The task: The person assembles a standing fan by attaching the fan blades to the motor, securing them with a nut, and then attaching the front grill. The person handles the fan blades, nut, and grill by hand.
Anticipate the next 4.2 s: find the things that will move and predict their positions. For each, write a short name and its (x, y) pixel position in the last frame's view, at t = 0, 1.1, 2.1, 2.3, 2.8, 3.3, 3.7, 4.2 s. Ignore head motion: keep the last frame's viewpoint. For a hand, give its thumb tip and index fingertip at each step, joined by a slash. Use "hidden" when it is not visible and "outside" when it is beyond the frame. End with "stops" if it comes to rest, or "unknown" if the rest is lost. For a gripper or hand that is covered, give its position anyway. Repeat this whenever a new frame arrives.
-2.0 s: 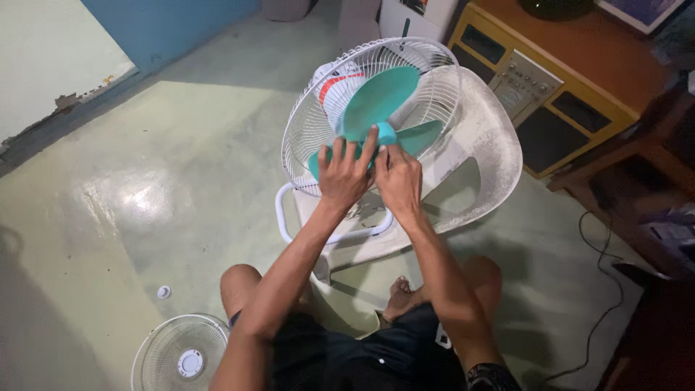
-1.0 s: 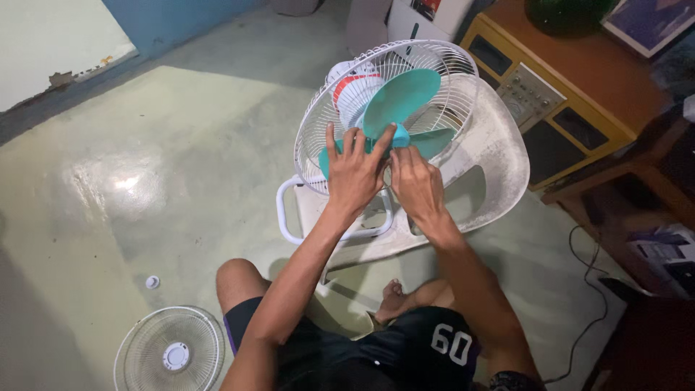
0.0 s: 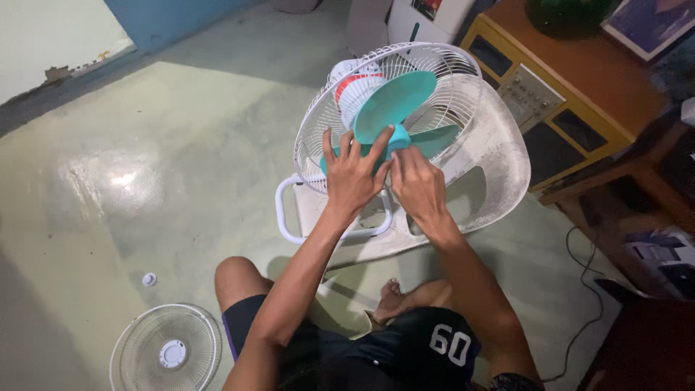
teal three-blade fan propeller: (394, 136) (379, 142) stops
white round plastic nut: (149, 279) (149, 279) (149, 279) (149, 279) (151, 277) (153, 274) (167, 289) (165, 263)
left hand: (389, 162)/(390, 126) (183, 283)/(181, 278) (145, 268)/(136, 265) (142, 263)/(130, 259) (147, 264)/(140, 262) (135, 272)/(126, 270) (135, 295)/(138, 287) (120, 270)/(123, 260)
right hand: (394, 157)/(399, 154) (211, 250)/(215, 243) (169, 231)/(175, 231) (170, 228)/(177, 229) (166, 228)/(174, 230) (159, 233)/(168, 236) (164, 240)/(169, 243) (171, 252)/(166, 253)

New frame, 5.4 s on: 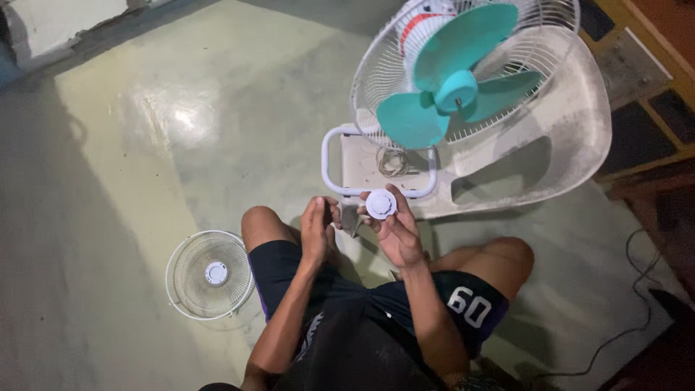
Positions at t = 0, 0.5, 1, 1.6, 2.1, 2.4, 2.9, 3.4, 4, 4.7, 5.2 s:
white round plastic nut: (380, 204) (389, 206) (397, 205) (401, 192) (437, 159) (462, 115) (458, 105) stops
left hand: (318, 199)/(335, 204) (326, 205)/(337, 208) (333, 206)/(340, 208) (341, 203)/(347, 205) (358, 178)/(363, 170) (401, 144)/(404, 122) (354, 96)/(333, 43) (353, 101)/(356, 51) (408, 114)/(394, 82) (433, 93)/(423, 88) (445, 103)/(427, 86)
right hand: (390, 218)/(387, 185) (399, 220)/(397, 187) (397, 217)/(399, 191) (397, 205)/(413, 176) (427, 169)/(457, 146) (450, 124)/(479, 96) (446, 118)/(470, 92) (444, 118)/(465, 99) (444, 112)/(469, 98) (443, 120)/(458, 95) (447, 114)/(465, 93)

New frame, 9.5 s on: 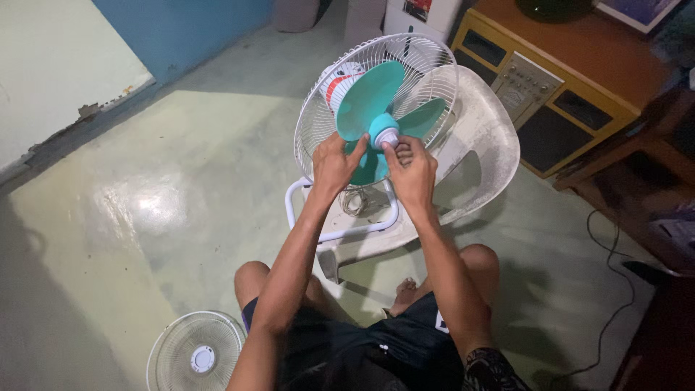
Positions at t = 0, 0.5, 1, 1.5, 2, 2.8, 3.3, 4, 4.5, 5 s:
right hand: (383, 148)/(398, 139) (382, 150)/(401, 136) (380, 158)/(390, 133) (381, 154)/(387, 136) (385, 147)/(396, 139) (381, 156)/(392, 138) (379, 155)/(390, 139) (381, 150)/(392, 146) (380, 150)/(392, 142) (384, 146)/(392, 155)

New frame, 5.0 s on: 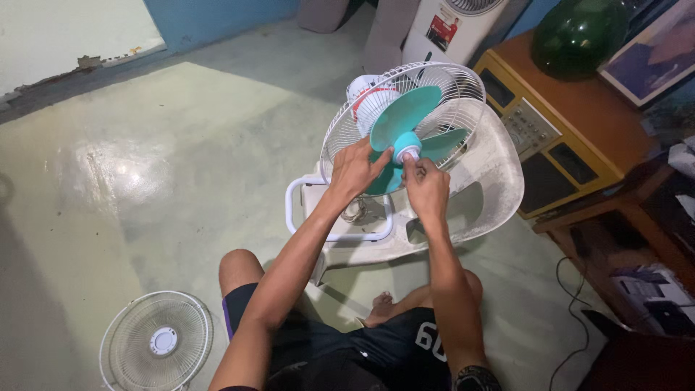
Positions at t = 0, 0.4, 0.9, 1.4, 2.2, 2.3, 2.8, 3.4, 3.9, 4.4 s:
teal three-blade fan propeller: (406, 142) (405, 142) (405, 144) (404, 141) (403, 144) (403, 142) (405, 144) (405, 146) (395, 164) (395, 164)
white round plastic nut: (409, 155) (410, 155) (411, 157) (411, 155) (413, 159) (413, 157) (414, 158) (413, 159) (393, 170) (393, 170)
left hand: (391, 151)/(387, 144) (391, 150)/(386, 143) (391, 153)/(385, 147) (392, 153)/(386, 148) (393, 155)/(386, 150) (393, 154)/(386, 149) (393, 154)/(385, 152) (393, 155)/(385, 150) (369, 193)/(363, 173) (209, 298)/(203, 290)
right hand: (405, 158)/(410, 168) (401, 168)/(418, 151) (403, 162)/(414, 162) (404, 163)/(420, 158) (404, 161)/(415, 170) (404, 160)/(415, 169) (402, 164)/(415, 170) (403, 167)/(418, 167) (362, 216)/(368, 210) (222, 274)/(228, 268)

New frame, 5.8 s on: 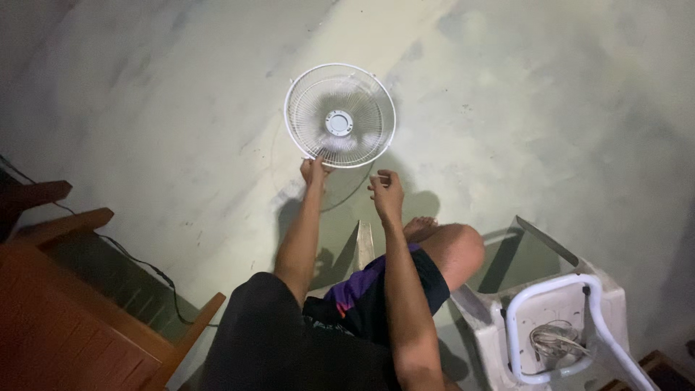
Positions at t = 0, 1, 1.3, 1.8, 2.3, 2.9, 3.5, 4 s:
white wire front fan grill: (340, 118) (376, 105) (476, 111) (535, 167) (510, 198) (501, 248) (510, 305) (459, 334)
left hand: (322, 151)/(322, 148) (367, 160)/(343, 168) (482, 247)/(451, 212) (469, 264)/(454, 198) (457, 327)/(491, 255) (461, 345)/(479, 260) (493, 328)/(496, 297) (496, 380)/(515, 352)
right hand: (373, 178)/(380, 172) (380, 248)/(391, 230) (486, 270)/(490, 260) (570, 352)/(575, 347) (555, 370)/(568, 357) outside outside outside

